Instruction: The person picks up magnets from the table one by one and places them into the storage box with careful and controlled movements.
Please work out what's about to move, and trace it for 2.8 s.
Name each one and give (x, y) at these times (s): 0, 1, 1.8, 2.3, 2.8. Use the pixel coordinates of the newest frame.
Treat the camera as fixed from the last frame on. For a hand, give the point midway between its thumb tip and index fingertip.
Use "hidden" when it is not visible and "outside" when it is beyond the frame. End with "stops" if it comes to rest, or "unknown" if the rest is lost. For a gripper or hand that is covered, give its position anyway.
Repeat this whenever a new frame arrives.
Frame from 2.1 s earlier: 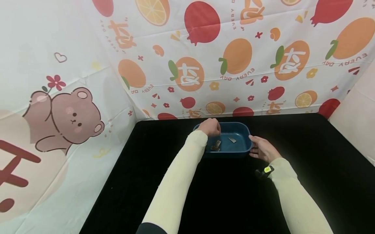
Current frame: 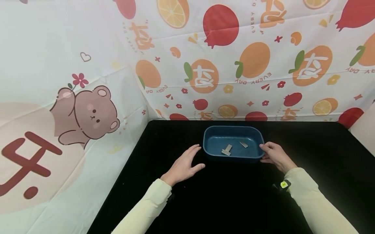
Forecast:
blue plastic storage box: (234, 142) (233, 142) (229, 134) (230, 129) (228, 128)
left hand: (192, 156) (191, 155) (188, 150) (186, 149) (186, 148)
right hand: (251, 148) (252, 147) (247, 139) (247, 132) (245, 131)

